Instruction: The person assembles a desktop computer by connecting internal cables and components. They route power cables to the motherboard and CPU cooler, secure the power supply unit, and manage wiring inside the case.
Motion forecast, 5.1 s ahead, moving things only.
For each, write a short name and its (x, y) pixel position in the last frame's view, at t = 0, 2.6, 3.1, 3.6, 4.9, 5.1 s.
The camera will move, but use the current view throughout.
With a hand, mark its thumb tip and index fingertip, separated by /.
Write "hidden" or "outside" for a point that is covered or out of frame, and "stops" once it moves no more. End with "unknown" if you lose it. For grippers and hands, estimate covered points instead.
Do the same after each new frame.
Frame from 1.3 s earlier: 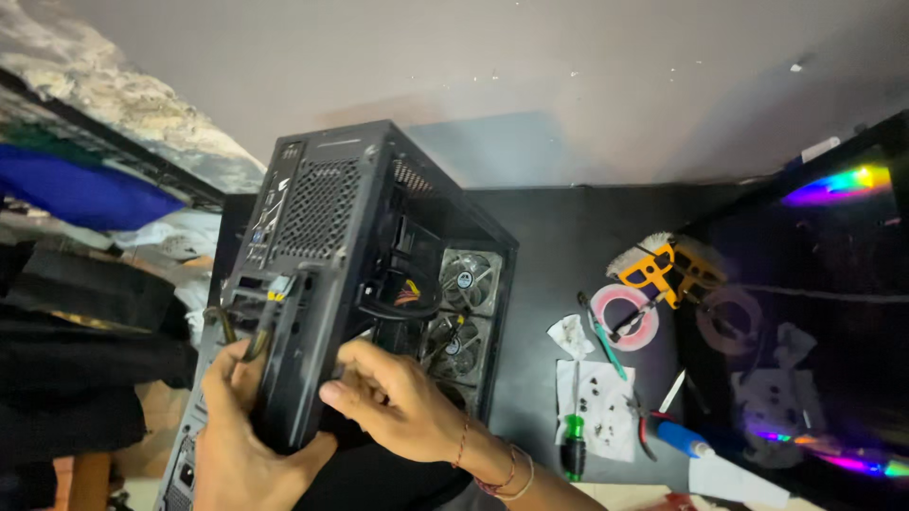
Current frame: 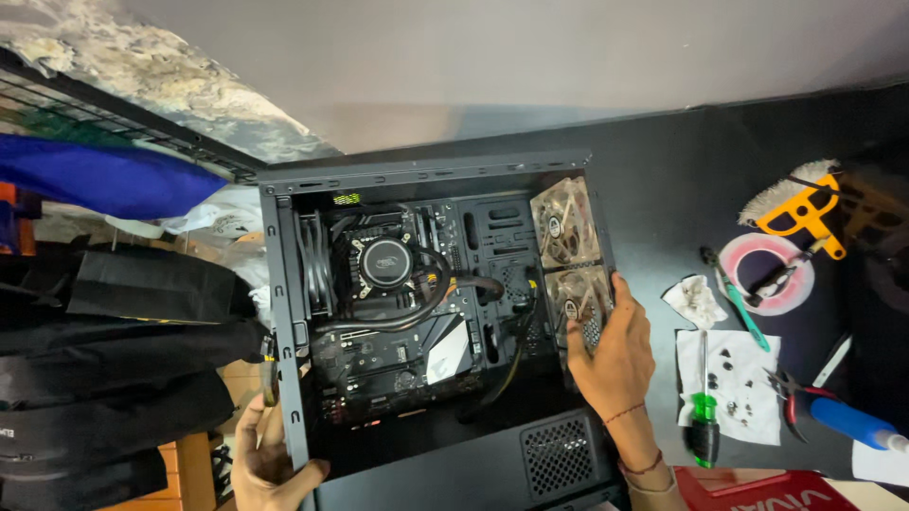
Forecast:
black computer case: (440, 341) hidden (461, 332) (467, 324) (516, 294) (546, 288)
black and yellow sleeved power cable: (268, 376) hidden hidden (294, 412) (458, 396) (460, 405)

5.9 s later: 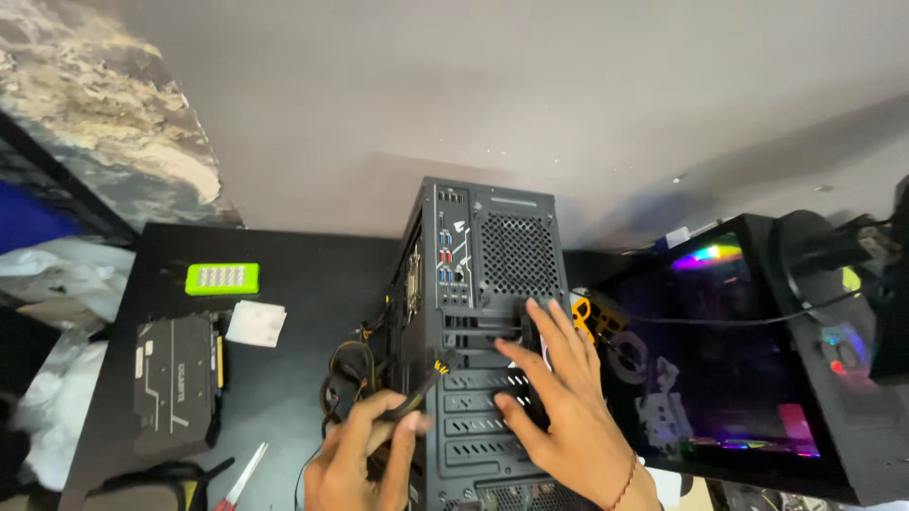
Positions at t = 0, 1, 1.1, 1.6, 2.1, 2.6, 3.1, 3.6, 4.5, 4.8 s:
black computer case: (476, 355) (399, 301) (394, 289) (364, 270) (364, 264) (362, 260) (367, 257) (376, 256) stops
black and yellow sleeved power cable: (418, 396) (355, 304) (359, 295) (373, 224) (392, 210) (382, 224) (378, 258) (376, 257) (380, 248) (377, 249)
left hand: (408, 423)/(406, 414) (370, 311)/(364, 281) (367, 298)/(372, 282) (371, 228)/(382, 219) (382, 220)/(390, 207) (387, 225)/(393, 211) (378, 265)/(417, 239) (387, 229)/(433, 228) (385, 227)/(431, 224) (388, 219)/(432, 224)
right hand: (504, 404)/(497, 356) (416, 240)/(440, 189) (411, 224)/(437, 185) (415, 214)/(426, 188) (409, 208)/(423, 188) (404, 202)/(425, 189) stops

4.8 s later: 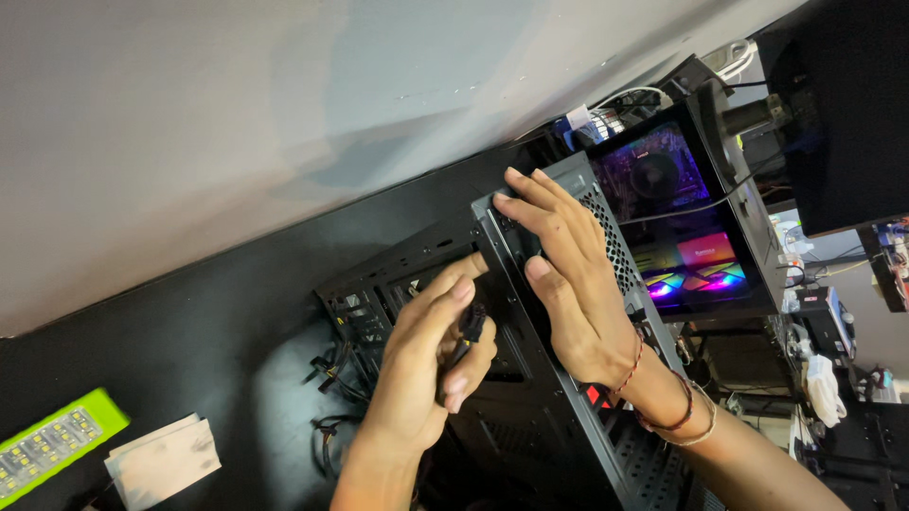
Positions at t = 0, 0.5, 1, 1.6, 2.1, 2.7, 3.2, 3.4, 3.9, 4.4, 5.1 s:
black computer case: (511, 372) (511, 374) (519, 371) (535, 370) (539, 375) (533, 376) (519, 381) (518, 383) (525, 382) (538, 384) (569, 399)
black and yellow sleeved power cable: (463, 341) (442, 340) (451, 341) (450, 342) (449, 331) (389, 362) (338, 388) (336, 392) (345, 391) (443, 352) (403, 389)
left hand: (470, 291)/(517, 261) (439, 296)/(499, 260) (452, 289)/(510, 263) (447, 299)/(494, 256) (443, 291)/(494, 257) (474, 330)/(484, 283) (452, 335)/(477, 270) (448, 339)/(476, 270) (462, 330)/(473, 258) (463, 357)/(455, 286) (424, 398)/(413, 361)
right hand: (537, 269)/(498, 212) (540, 270)/(499, 212) (566, 260)/(508, 209) (573, 260)/(510, 222) (574, 262)/(512, 220) (572, 264)/(508, 222) (564, 268)/(504, 226) (562, 268)/(503, 227) (565, 266)/(504, 224) (570, 266)/(509, 224) (577, 269)/(515, 226)

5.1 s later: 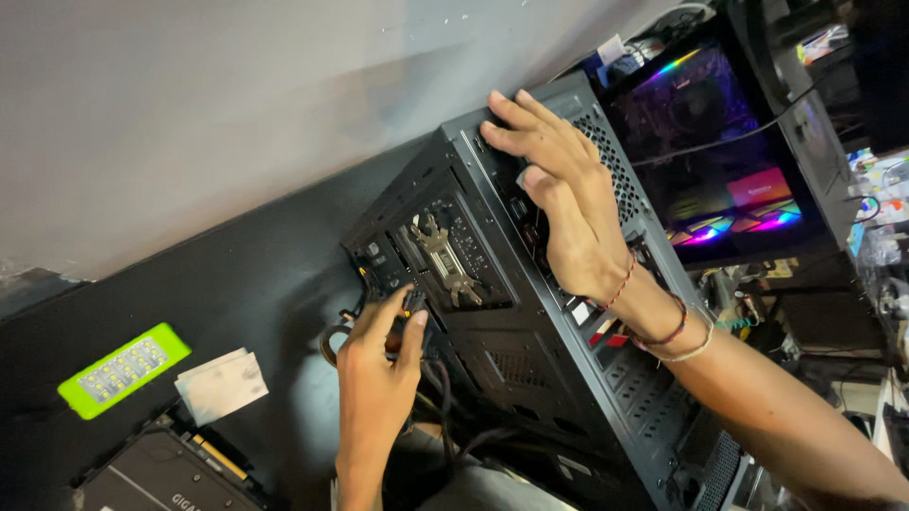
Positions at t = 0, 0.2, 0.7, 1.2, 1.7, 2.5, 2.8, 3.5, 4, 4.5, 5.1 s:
black and yellow sleeved power cable: (403, 318) (403, 324) (440, 342) (379, 319) (428, 317) (375, 313) (345, 306) (369, 282) (351, 291) (353, 292) (368, 275)
left hand: (422, 326)/(414, 294) (420, 337)/(405, 294) (461, 355)/(438, 287) (387, 329)/(378, 294) (425, 370)/(454, 346) (368, 413)/(393, 338) (366, 362)/(372, 325) (356, 318)/(372, 283) (353, 326)/(358, 290) (350, 325)/(363, 299) (382, 331)/(378, 284)
right hand: (535, 174)/(483, 142) (536, 178)/(485, 144) (533, 179)/(481, 147) (530, 179)/(482, 147) (538, 191)/(484, 147) (540, 191)/(487, 150) (538, 192)/(485, 150) (522, 183)/(480, 146) (356, 306)/(355, 293) (382, 247)/(385, 232) (360, 214)/(362, 229)

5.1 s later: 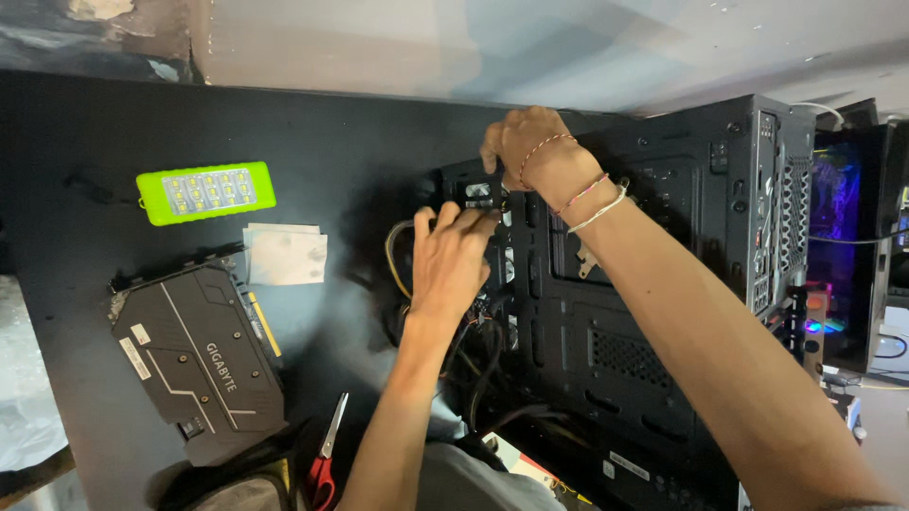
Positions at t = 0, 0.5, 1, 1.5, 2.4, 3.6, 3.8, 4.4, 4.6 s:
black and yellow sleeved power cable: (490, 213) (488, 207) (471, 217) (479, 215) (491, 255) (504, 231) (514, 233) (494, 235) hidden
left hand: (475, 273)/(498, 225) (502, 250)/(507, 225) (460, 244)/(452, 202) (496, 212)/(481, 212) (483, 337)/(481, 321) (493, 318)/(517, 274) (501, 301)/(519, 252) (488, 279)/(498, 235) (495, 270)/(492, 236)
right hand: (510, 151)/(505, 165) (509, 183)/(495, 170) (508, 181)/(495, 170) (508, 183)/(495, 173) (517, 188)/(495, 180) (515, 189)/(491, 175) (526, 167)/(525, 165) (821, 345)/(767, 330) outside/(886, 356)

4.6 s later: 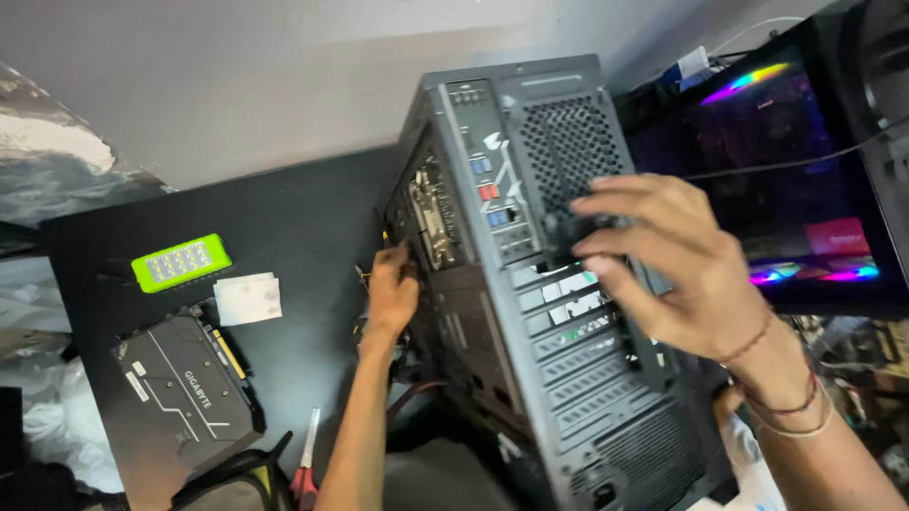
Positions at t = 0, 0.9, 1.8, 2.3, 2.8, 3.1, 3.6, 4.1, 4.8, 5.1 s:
black computer case: (540, 291) (503, 293) (402, 324) (455, 329) (455, 333) (455, 333) (458, 330) (459, 326) (467, 312) (467, 312)
black and yellow sleeved power cable: hidden hidden (594, 192) (594, 192) (594, 192) (536, 188) (592, 123) (490, 172) (463, 178) (435, 189)
left hand: (409, 276)/(408, 247) (705, 315)/(633, 281) (422, 423)/(381, 391) (409, 428)/(356, 395) (377, 437)/(343, 402) (372, 432)/(336, 395) (374, 433)/(332, 392) (376, 427)/(341, 391) (377, 350)/(357, 329) (368, 293)/(374, 257)
right hand: (594, 266)/(584, 263) (659, 302)/(608, 254) (506, 285)/(502, 246) (553, 277)/(550, 237) (484, 251)/(486, 217) (461, 213)/(474, 226) (487, 187)/(519, 201) (423, 236)/(409, 221) (358, 246)/(370, 266) (366, 251)/(355, 268)

